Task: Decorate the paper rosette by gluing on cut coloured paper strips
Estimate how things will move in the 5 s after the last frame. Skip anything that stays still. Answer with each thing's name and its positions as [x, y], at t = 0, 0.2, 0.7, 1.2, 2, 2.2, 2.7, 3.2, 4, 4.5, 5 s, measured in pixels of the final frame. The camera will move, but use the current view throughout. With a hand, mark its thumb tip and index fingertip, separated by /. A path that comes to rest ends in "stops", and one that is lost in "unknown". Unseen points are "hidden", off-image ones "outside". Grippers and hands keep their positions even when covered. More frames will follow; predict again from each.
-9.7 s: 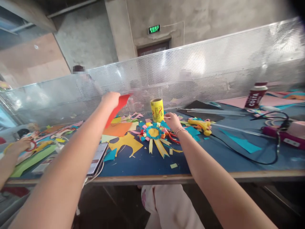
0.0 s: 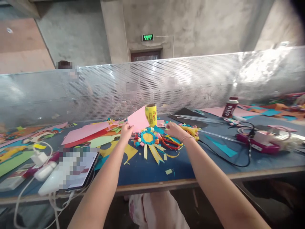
small pink paper square: [138, 120] [130, 118] [128, 118] [124, 113] [133, 114] [133, 114] [133, 114] [134, 114] [137, 115] stops
red-handled scissors: [169, 142] [167, 142] [170, 131] [158, 133] stops
left hand: [136, 124]/[135, 126] [129, 125]/[129, 125] [130, 128]/[128, 124] [130, 123]/[126, 120] [139, 125]/[134, 124] [139, 125]/[134, 125] [139, 125]/[135, 123] [137, 123]/[134, 122] [141, 125]/[138, 125] stops
right hand: [163, 132]/[164, 129] [169, 144]/[169, 139] [166, 128]/[171, 131] [151, 133]/[157, 132] [149, 133]/[153, 134] [149, 132]/[152, 134] [149, 131]/[157, 136] stops

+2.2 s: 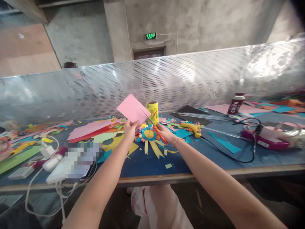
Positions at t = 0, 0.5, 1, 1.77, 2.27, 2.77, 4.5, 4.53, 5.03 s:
small pink paper square: [133, 110] [134, 110] [134, 110] [138, 111] [138, 111] [140, 112] [144, 114] [144, 114] [142, 115]
left hand: [140, 121]/[135, 121] [140, 121]/[136, 119] [138, 119]/[135, 118] [142, 120]/[139, 121] [142, 120]/[139, 120] [143, 121]/[141, 121] [147, 123]/[145, 122] [147, 123]/[145, 122] [141, 119]/[140, 120]

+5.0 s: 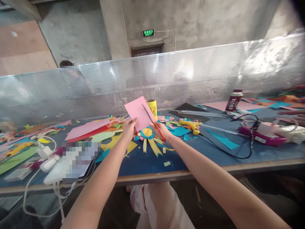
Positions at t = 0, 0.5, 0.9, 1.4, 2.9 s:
small pink paper square: [140, 113] [128, 111] [137, 113] [143, 116] [143, 115]
left hand: [139, 117]/[138, 118] [128, 115]/[127, 121] [135, 117]/[135, 120] [142, 122]/[140, 126] [142, 120]/[138, 126]

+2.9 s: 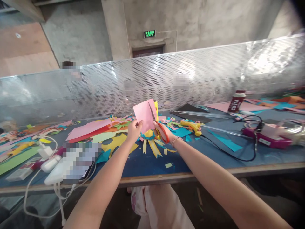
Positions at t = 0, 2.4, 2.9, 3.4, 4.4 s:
small pink paper square: [144, 115] [149, 121] [150, 122] [116, 125] [112, 131]
red-handled scissors: [158, 125] hidden [163, 121] [175, 132] [175, 133]
left hand: [143, 120]/[139, 127] [148, 125]/[145, 127] [149, 127]/[147, 129] [121, 124]/[119, 124] [144, 122]/[142, 124]

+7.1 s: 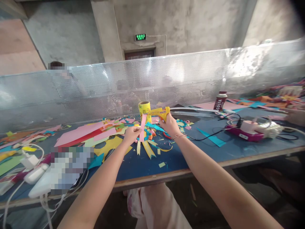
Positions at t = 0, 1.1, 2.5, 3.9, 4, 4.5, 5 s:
yellow hot glue gun: [160, 113] [173, 115] [178, 128] stops
left hand: [143, 130]/[142, 133] [140, 127]/[140, 129] [139, 125]/[138, 125] [144, 128]/[143, 128] stops
right hand: [160, 119]/[162, 116] [169, 119]/[172, 119] [140, 136]/[138, 138] [143, 126]/[146, 127] [143, 126]/[146, 127] [144, 126]/[147, 126] [144, 124]/[148, 125]

